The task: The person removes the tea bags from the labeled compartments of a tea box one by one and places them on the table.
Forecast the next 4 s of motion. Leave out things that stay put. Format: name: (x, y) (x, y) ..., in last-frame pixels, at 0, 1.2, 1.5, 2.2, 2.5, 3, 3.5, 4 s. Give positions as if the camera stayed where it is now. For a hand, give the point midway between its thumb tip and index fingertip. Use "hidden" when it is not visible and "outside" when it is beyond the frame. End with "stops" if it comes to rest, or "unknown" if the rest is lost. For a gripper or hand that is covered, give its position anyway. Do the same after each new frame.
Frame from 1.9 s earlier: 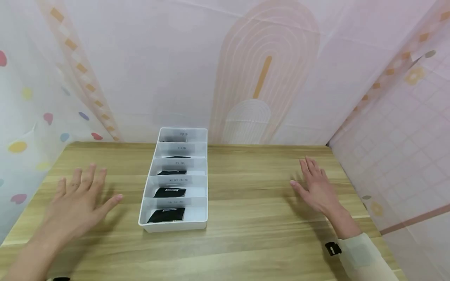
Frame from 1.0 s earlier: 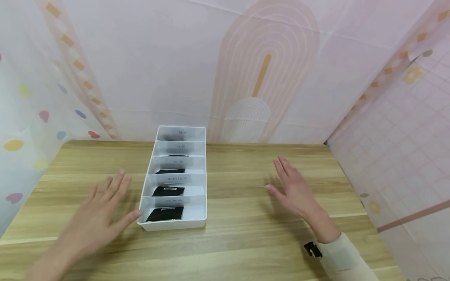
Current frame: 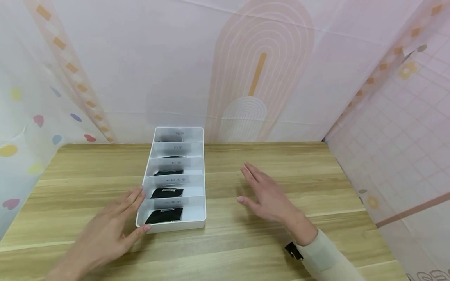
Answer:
right hand: (229, 181) (181, 202) (168, 213) (161, 221) (161, 223) (161, 223) (161, 224) (164, 216)

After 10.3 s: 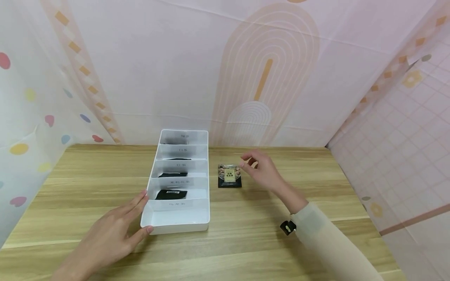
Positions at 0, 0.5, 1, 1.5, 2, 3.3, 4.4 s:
right hand: (229, 161) (216, 168) (202, 175) (185, 184) (171, 192) (157, 199) (158, 202)

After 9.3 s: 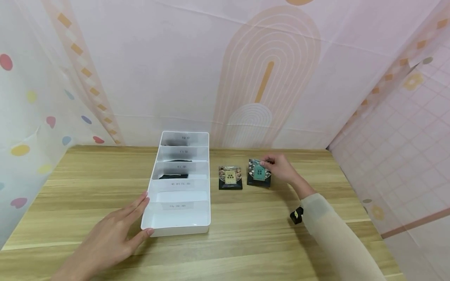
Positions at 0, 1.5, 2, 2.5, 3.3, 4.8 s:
right hand: (250, 163) (247, 168) (249, 167) (253, 163) (241, 160) (189, 170)

